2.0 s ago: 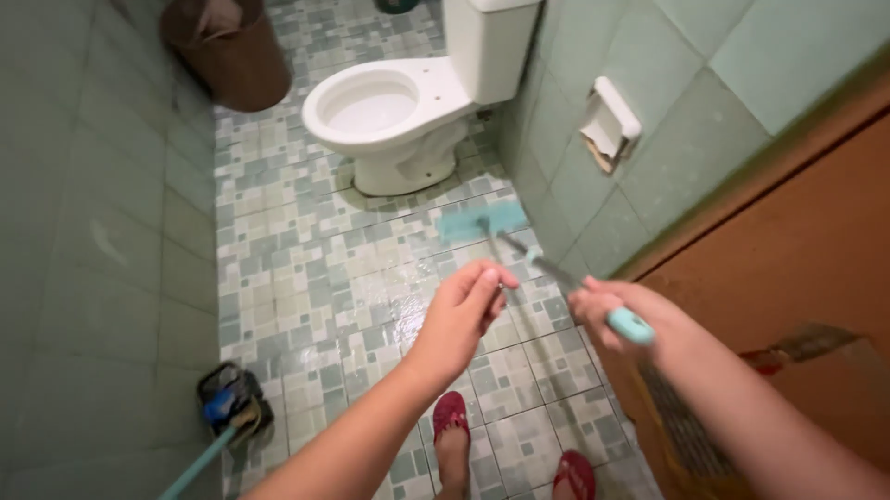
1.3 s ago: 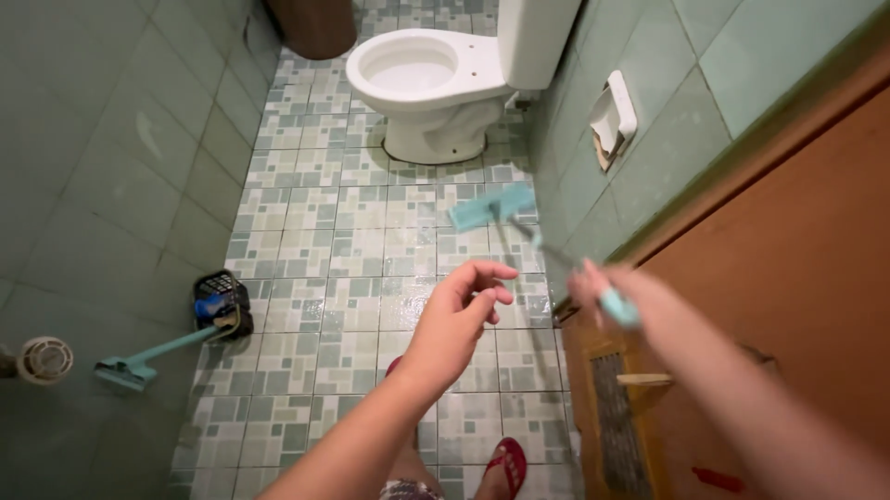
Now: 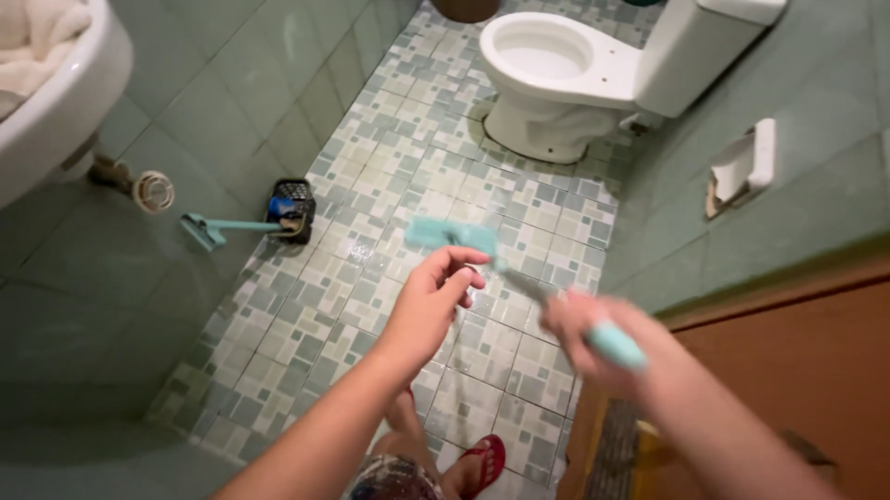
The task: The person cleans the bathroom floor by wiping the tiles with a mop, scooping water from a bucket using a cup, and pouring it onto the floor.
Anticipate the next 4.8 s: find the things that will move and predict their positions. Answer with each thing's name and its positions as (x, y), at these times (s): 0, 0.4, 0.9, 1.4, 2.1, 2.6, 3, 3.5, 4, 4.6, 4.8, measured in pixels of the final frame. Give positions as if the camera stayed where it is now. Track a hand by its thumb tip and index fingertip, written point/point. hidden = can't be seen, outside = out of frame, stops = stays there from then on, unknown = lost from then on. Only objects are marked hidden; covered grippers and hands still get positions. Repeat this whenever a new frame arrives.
teal flat mop with gray handle: (501, 268) (434, 203) (410, 128) (381, 113) (391, 89) (403, 50) (393, 27) (426, 135) (417, 139) (483, 159) (489, 174)
left hand: (472, 273)/(488, 261) (400, 255)/(417, 243) (328, 157)/(355, 171) (322, 132)/(333, 125) (348, 93)/(357, 86) (372, 69)/(381, 62) (366, 65)/(375, 58) (348, 126)/(360, 119) (326, 179)/(341, 173) (370, 197)/(384, 192) (394, 203)/(408, 198)
right hand: (577, 295)/(564, 306) (470, 220)/(480, 232) (443, 144)/(439, 145) (433, 107)/(427, 104) (449, 81)/(449, 78) (447, 66)/(447, 64) (431, 30)/(432, 34) (462, 132)/(463, 136) (449, 167)/(442, 166) (531, 185)/(524, 190) (531, 199)/(523, 204)

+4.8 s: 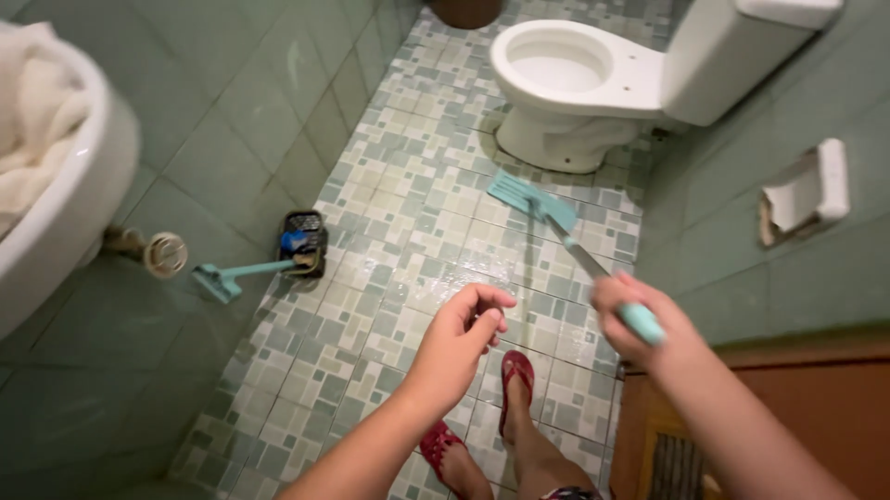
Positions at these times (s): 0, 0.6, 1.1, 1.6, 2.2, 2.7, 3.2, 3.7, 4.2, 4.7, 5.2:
teal flat mop with gray handle: (569, 242) (647, 253) (678, 289) (719, 214) (796, 232) (802, 241) (754, 282) (726, 235) (688, 273) (539, 322) (481, 262)
left hand: (497, 314)/(512, 306) (588, 294)/(601, 290) (634, 277)/(647, 281) (693, 285)/(706, 287) (838, 262)/(847, 266) (824, 251)/(834, 254) (783, 261)/(792, 263) (716, 313)/(727, 313) (655, 338)/(670, 334) (477, 329)/(492, 322) (435, 334)/(448, 323)
right hand: (620, 271)/(613, 277) (688, 290)/(672, 302) (739, 332)/(726, 344) (746, 257)/(732, 265) (837, 258)/(828, 263) (850, 273)/(845, 284) (834, 330)/(827, 336) (766, 272)/(758, 280) (753, 315)/(754, 320) (606, 370)/(609, 382) (529, 287)/(511, 285)

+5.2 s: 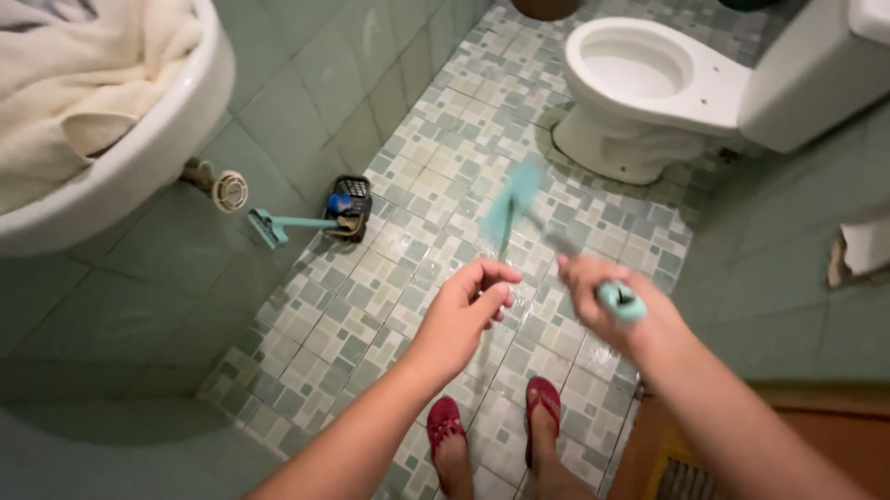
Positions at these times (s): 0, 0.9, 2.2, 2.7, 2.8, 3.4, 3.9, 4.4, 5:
teal flat mop with gray handle: (547, 233) (563, 262) (492, 186) (510, 247) (511, 199) (565, 219) (537, 119) (493, 217) (474, 337)
left hand: (503, 291)/(516, 283) (541, 260)/(549, 250) (461, 336)/(471, 323) (451, 286)/(468, 278) (465, 271)/(483, 266) (544, 197)/(555, 200) (546, 193)/(564, 206) (488, 270)/(503, 302) (418, 421)/(437, 462)
right hand: (592, 266)/(575, 260) (596, 298)/(583, 313) (513, 203)/(512, 208) (567, 248)/(537, 260) (563, 205)/(541, 220) (608, 243)/(595, 255) (551, 140)/(557, 148) (541, 217)/(535, 227) (522, 341)/(527, 355)

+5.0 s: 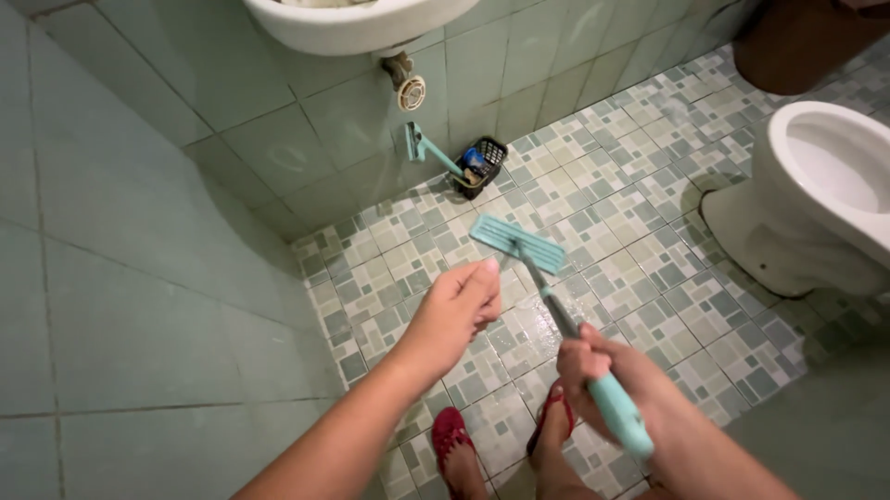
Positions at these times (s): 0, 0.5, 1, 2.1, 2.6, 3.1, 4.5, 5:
teal flat mop with gray handle: (547, 293) (543, 253) (450, 281) (380, 302) (315, 313) (326, 287) (471, 263) (547, 267)
left hand: (493, 263)/(484, 306) (455, 297)/(473, 308) (412, 265)/(433, 293) (335, 337)/(363, 332) (288, 390)/(293, 369) (244, 403)/(256, 365) (419, 289)/(436, 270) (471, 297)/(491, 284)
right hand: (585, 322)/(582, 334) (568, 278)/(558, 293) (517, 292)/(506, 283) (421, 299)/(428, 305) (346, 306)/(354, 313) (361, 284)/(364, 289) (490, 267)/(498, 278) (591, 294)/(588, 304)

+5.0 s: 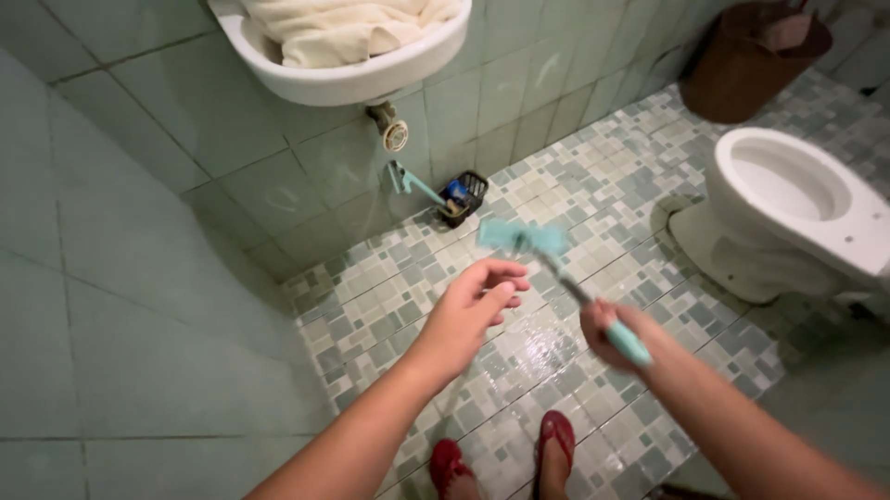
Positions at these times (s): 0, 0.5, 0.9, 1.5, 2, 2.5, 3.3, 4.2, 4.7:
teal flat mop with gray handle: (559, 275) (570, 277) (601, 183) (633, 152) (619, 146) (643, 162) (610, 147) (632, 143) (571, 124)
left hand: (507, 287)/(522, 276) (526, 256)/(542, 251) (553, 180)/(566, 178) (591, 90)/(602, 92) (606, 65)/(619, 69) (587, 65)/(599, 76) (570, 58)/(582, 68) (569, 57)/(582, 63) (556, 52)/(568, 56)
right hand: (601, 299)/(600, 308) (609, 294)/(610, 299) (633, 200)/(632, 197) (653, 163)/(653, 160) (638, 168)/(634, 167) (656, 166)/(655, 171) (628, 165)/(623, 168) (638, 166)/(630, 169) (589, 144)/(584, 141)

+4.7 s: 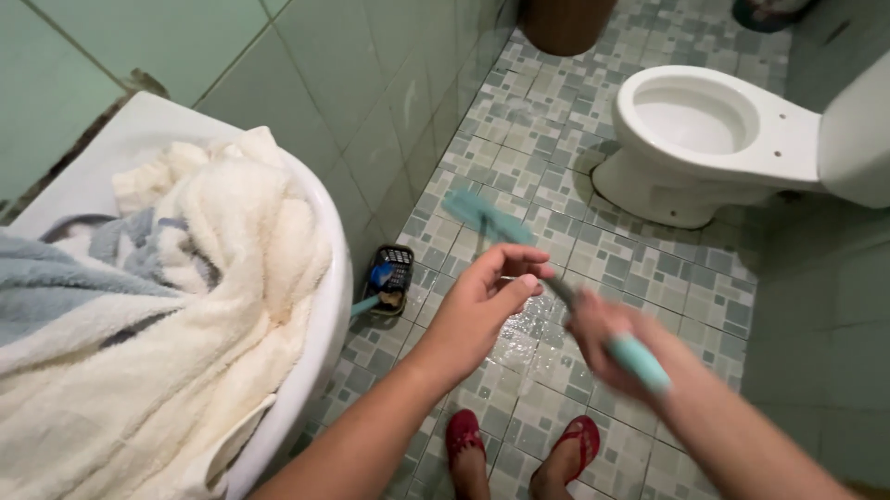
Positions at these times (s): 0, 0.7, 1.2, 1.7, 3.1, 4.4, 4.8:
teal flat mop with gray handle: (545, 275) (521, 230) (567, 119) (619, 56) (572, 16) (586, 106) (607, 164)
left hand: (532, 281)/(544, 260) (496, 251)/(508, 229) (597, 123)/(600, 105) (656, 70)/(657, 54) (595, 66)/(593, 49) (584, 109)/(592, 89) (649, 74)/(661, 55)
right hand: (597, 302)/(587, 302) (571, 246)/(575, 253) (607, 143)/(610, 147) (634, 70)/(642, 70) (580, 18)/(580, 17) (614, 129)/(616, 130) (632, 188)/(628, 192)

